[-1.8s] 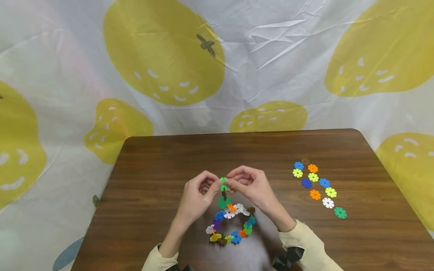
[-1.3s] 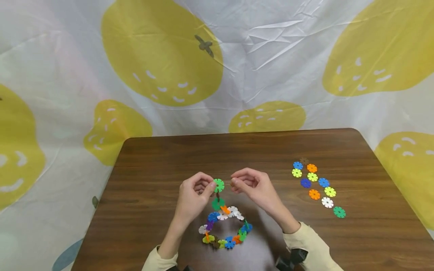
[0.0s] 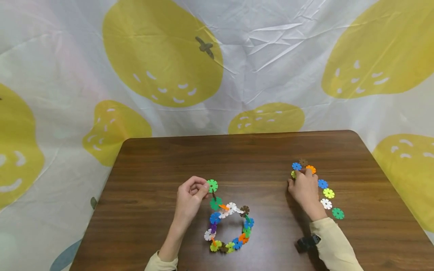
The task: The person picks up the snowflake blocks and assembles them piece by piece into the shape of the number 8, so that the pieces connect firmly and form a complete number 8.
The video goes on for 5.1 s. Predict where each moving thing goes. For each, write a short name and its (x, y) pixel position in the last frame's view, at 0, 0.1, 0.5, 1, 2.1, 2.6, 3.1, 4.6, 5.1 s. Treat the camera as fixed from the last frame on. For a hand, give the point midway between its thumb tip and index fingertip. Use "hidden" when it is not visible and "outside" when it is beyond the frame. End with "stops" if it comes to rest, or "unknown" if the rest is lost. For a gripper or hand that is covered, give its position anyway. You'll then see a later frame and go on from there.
multicolored snowflake block assembly: (224, 212) (224, 212) (225, 213) (225, 214) (224, 219) (222, 220) (219, 224) stops
yellow snowflake block: (294, 174) (292, 175) (286, 181) (269, 188) (226, 183) (223, 186) stops
light blue snowflake block: (296, 166) (296, 166) (296, 166) (296, 166) (296, 166) (296, 166) (296, 166) (294, 165) (276, 177)
right hand: (290, 174) (290, 176) (285, 177) (270, 183) (230, 179) (229, 182) (227, 185) (281, 168) (275, 176)

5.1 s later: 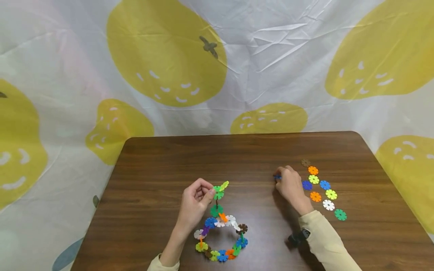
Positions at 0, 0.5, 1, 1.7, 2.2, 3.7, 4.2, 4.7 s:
multicolored snowflake block assembly: (220, 221) (220, 221) (220, 221) (221, 221) (220, 223) (220, 231) (219, 225) (225, 215)
yellow snowflake block: (224, 185) (225, 186) (225, 185) (226, 185) (225, 187) (218, 193) (209, 188) (205, 186)
light blue snowflake block: (278, 177) (271, 180) (262, 181) (240, 175) (231, 180) (224, 185) (213, 180) (207, 178)
left hand: (218, 187) (218, 187) (218, 187) (219, 187) (219, 188) (225, 180) (214, 175) (206, 173)
right hand: (277, 176) (271, 177) (262, 176) (242, 172) (235, 176) (235, 180) (265, 172) (293, 177)

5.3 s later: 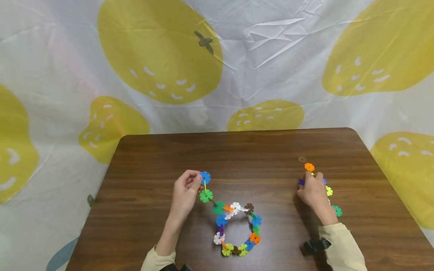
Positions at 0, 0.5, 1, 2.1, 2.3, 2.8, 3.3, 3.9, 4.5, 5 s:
multicolored snowflake block assembly: (229, 212) (232, 216) (233, 219) (233, 220) (232, 222) stops
yellow snowflake block: (205, 186) (211, 188) (212, 190) (214, 191) stops
light blue snowflake block: (205, 178) (211, 180) (213, 181) (215, 183) stops
dark blue snowflake block: (301, 182) (285, 184) (259, 173) (223, 178) stops
left hand: (205, 174) (211, 176) (213, 177) (216, 178) stops
right hand: (299, 182) (285, 178) (261, 170) (228, 173) (227, 173) (227, 175) (248, 173) (295, 182) (306, 189) (307, 191)

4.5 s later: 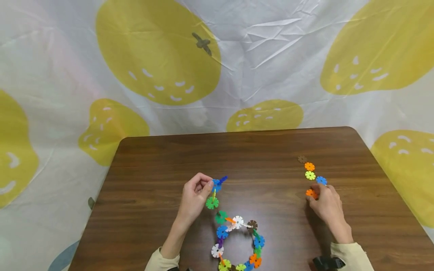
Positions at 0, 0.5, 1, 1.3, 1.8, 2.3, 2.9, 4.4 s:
multicolored snowflake block assembly: (231, 224) (231, 224) (230, 224) (229, 224) (230, 225) (229, 225) (228, 228) (225, 233)
dark blue snowflake block: (223, 179) (223, 180) (223, 179) (223, 182) (224, 182) (223, 183) (223, 184) (220, 192)
orange snowflake block: (311, 193) (310, 194) (289, 187) (271, 182) (242, 177) (232, 179) (231, 181) (227, 188)
left hand: (217, 180) (216, 180) (216, 180) (216, 181) (217, 182) (217, 182) (216, 184) (228, 182)
right hand: (307, 189) (307, 191) (289, 183) (272, 179) (246, 174) (237, 175) (235, 177) (230, 181)

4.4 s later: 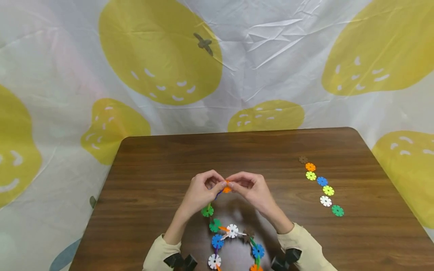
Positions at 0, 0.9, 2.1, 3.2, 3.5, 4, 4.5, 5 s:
multicolored snowflake block assembly: (224, 232) (219, 219) (213, 223) (217, 223) (222, 224) (226, 225) stops
yellow snowflake block: hidden (195, 199) (185, 210) (191, 208) (196, 208) (200, 210) (202, 209) (204, 210)
light blue snowflake block: hidden (196, 192) (184, 203) (190, 201) (195, 201) (200, 203) (201, 203) (204, 203)
dark blue snowflake block: (220, 191) (198, 186) (186, 195) (193, 193) (198, 193) (203, 194) (205, 194) (207, 194)
orange snowflake block: (227, 187) (202, 178) (189, 187) (196, 185) (202, 185) (208, 186) (211, 185) (212, 185)
green snowflake block: (338, 211) (338, 211) (337, 209) (328, 201) (306, 188) (260, 178) (237, 179) (222, 182)
left hand: (228, 181) (203, 173) (190, 182) (197, 180) (203, 180) (209, 180) (211, 179) (213, 179)
right hand: (230, 180) (262, 175) (324, 198) (325, 195) (305, 183) (263, 176) (241, 177) (228, 181)

